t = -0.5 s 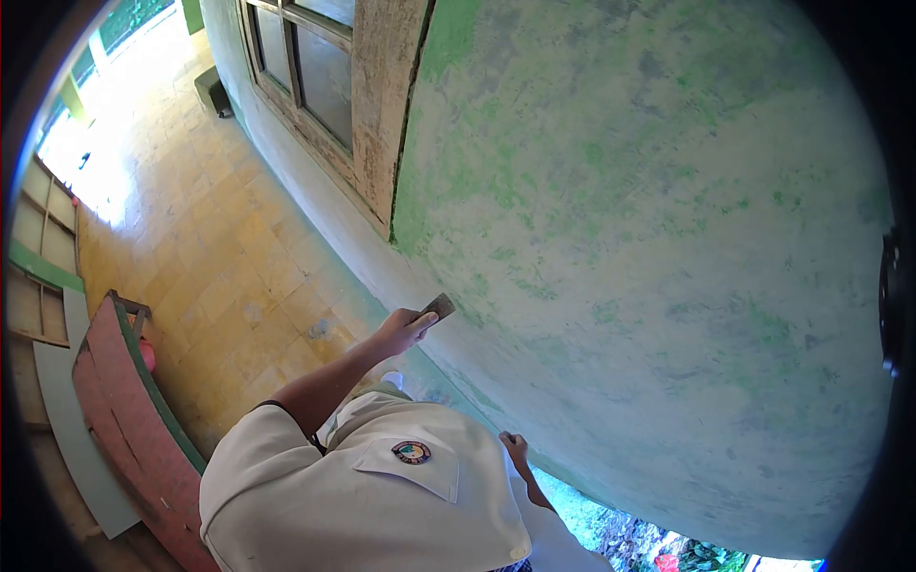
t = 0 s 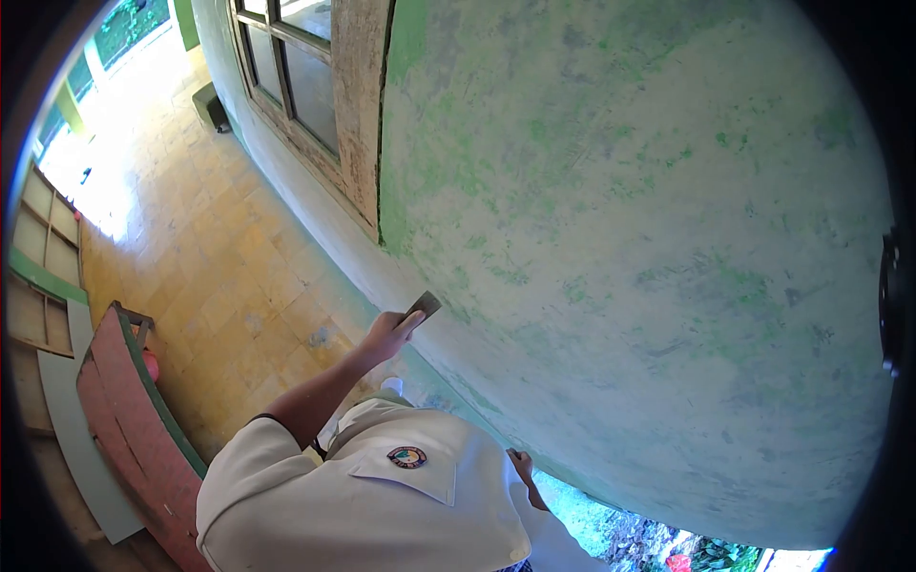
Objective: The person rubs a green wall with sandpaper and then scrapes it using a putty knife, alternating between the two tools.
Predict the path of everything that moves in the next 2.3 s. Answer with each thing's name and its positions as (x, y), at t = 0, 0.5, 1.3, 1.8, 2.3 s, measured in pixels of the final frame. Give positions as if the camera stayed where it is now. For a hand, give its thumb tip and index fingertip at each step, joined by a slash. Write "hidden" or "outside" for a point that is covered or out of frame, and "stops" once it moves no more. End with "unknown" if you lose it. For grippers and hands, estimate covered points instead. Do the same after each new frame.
metal putty knife: (421, 309) (422, 298) (418, 267) (409, 267) (394, 279)
left hand: (423, 313)/(407, 338) (423, 303)/(407, 331) (415, 274)/(402, 305) (405, 274)/(389, 303) (398, 283)/(379, 309)
right hand: (506, 450)/(511, 454) (498, 434)/(503, 437) (494, 443)/(499, 446) (493, 437)/(497, 441) (492, 435)/(496, 439)

